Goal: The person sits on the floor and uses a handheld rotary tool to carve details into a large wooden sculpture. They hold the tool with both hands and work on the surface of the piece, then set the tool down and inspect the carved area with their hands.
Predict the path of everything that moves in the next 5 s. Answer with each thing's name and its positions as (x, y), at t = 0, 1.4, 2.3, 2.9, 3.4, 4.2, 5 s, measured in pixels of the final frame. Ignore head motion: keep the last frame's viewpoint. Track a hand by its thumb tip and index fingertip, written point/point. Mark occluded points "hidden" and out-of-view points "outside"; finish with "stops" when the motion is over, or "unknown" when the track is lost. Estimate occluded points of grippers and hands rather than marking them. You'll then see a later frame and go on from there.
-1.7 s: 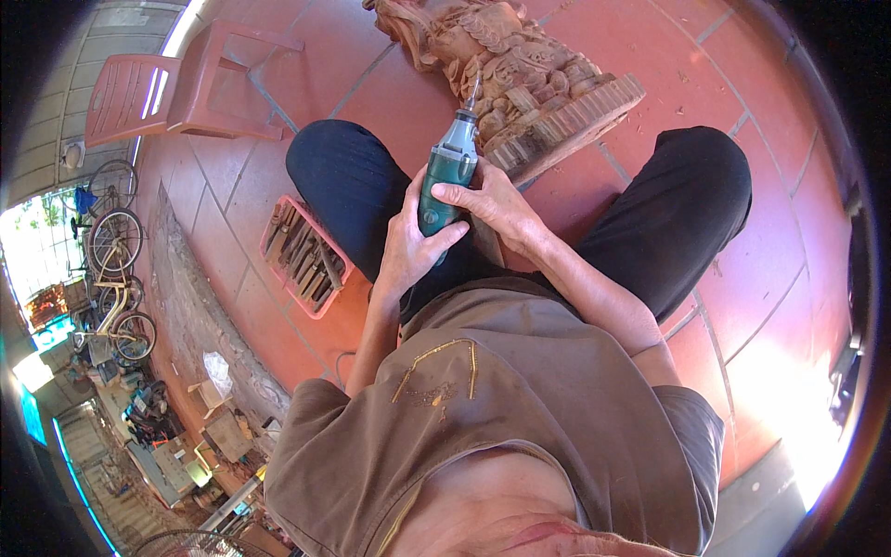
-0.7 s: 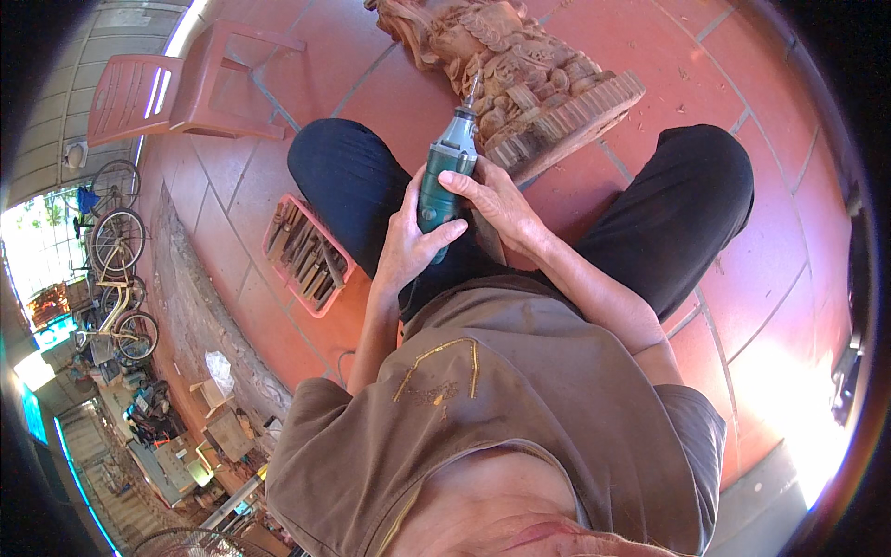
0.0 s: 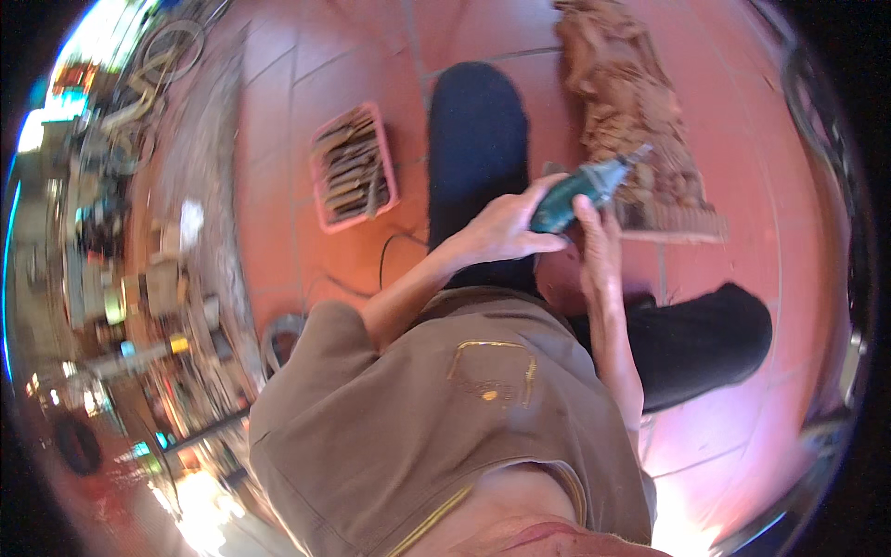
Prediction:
green rotary tool: (576, 196) (391, 179) (335, 191) (328, 189) (334, 200) stops
wood-handled chisel: (373, 189) (373, 189) (373, 189) (373, 189) (373, 189) (373, 172) (498, 46)
left hand: (560, 249)/(560, 177) (450, 206)/(414, 150) (359, 202)/(339, 188) (351, 197)/(327, 189) (367, 180)/(345, 165) (380, 181)/(375, 173) (494, 24)/(515, 16)
right hand: (580, 197)/(576, 183) (588, 186)/(582, 163) (594, 190)/(591, 177) (582, 192)/(581, 181) (586, 191)/(584, 178) (658, 202)/(651, 178) (683, 106)/(680, 76)

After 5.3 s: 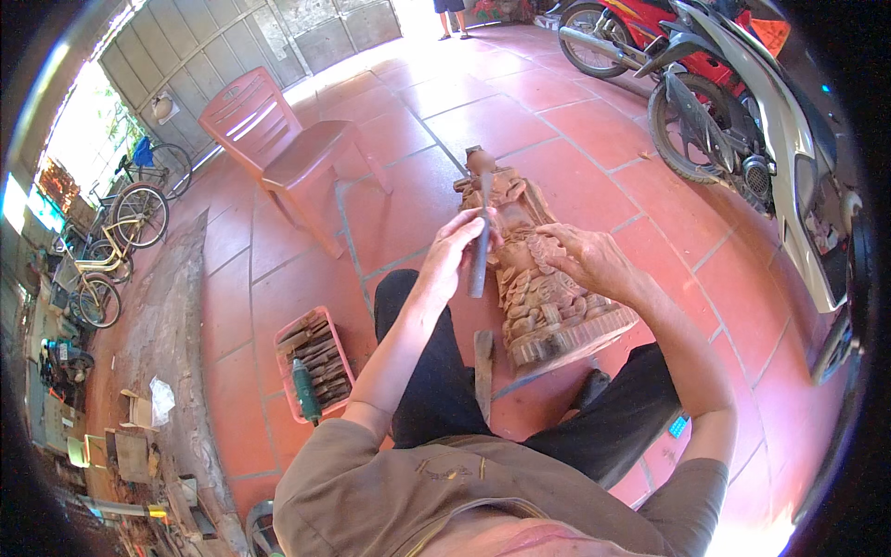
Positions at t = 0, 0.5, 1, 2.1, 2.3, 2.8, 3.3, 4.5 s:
wood-handled chisel: (482, 242) (517, 256) (521, 249) (542, 275) (545, 271) (531, 262) (529, 257) (554, 257)
left hand: (479, 219)/(492, 212) (511, 238)/(522, 234) (509, 235)/(520, 234) (528, 243)/(544, 249) (528, 244)/(544, 253) (526, 244)/(537, 253) (521, 243)/(529, 249) (533, 259)/(537, 273)
right hand: (550, 259)/(543, 229) (556, 281)/(537, 234) (539, 296)/(512, 254) (555, 278)/(536, 261) (564, 274)/(541, 260) (558, 286)/(535, 274) (552, 289)/(534, 278) (541, 274)/(544, 249)

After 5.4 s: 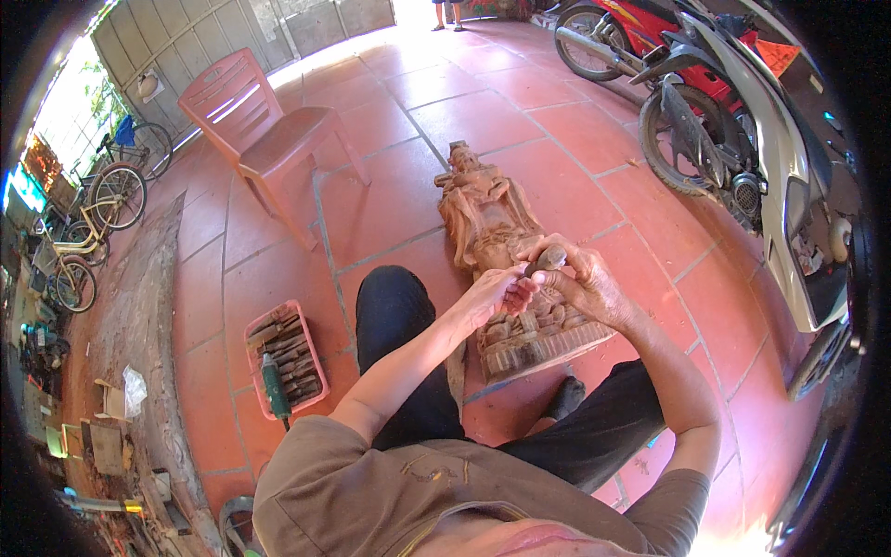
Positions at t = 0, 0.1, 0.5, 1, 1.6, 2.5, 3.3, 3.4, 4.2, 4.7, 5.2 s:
wood-handled chisel: (540, 263) (540, 264) (540, 264) (541, 264) (542, 264) (542, 264) (541, 263) (542, 262) (556, 247) (560, 277) (584, 234)
left hand: (522, 263)/(532, 290) (524, 264)/(532, 292) (528, 274)/(529, 291) (523, 271)/(530, 296) (524, 272)/(531, 297) (527, 274)/(532, 299) (530, 270)/(529, 300) (530, 270)/(529, 300) (523, 268)/(527, 293) (457, 309)/(456, 314) (466, 393)/(447, 396)
right hand: (535, 275)/(536, 258) (537, 277)/(540, 268) (534, 277)/(539, 266) (537, 277)/(535, 264) (538, 277)/(538, 262) (538, 278)/(541, 269) (539, 275)/(538, 265) (539, 274)/(539, 263) (547, 252)/(545, 244) (580, 230)/(576, 229) (578, 232)/(574, 227)

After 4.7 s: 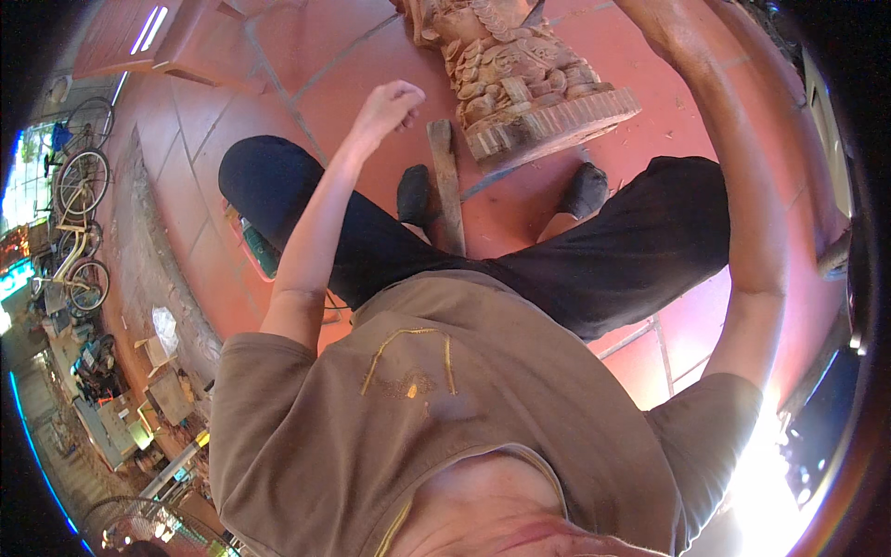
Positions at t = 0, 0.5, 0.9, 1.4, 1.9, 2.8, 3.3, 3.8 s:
wood-handled chisel: (533, 13) outside outside outside outside outside outside (570, 8)
long wooden mallet stick: (447, 188) (450, 189) (451, 184) (441, 159) (421, 128) (471, 140) (481, 100) (426, 95)
left hand: (420, 93)/(423, 99) (464, 191)/(445, 198) (466, 194)/(452, 191) (452, 142)/(451, 154) (441, 108)/(435, 119) (498, 121)/(487, 124) (506, 87)/(497, 94) (444, 77)/(434, 84)

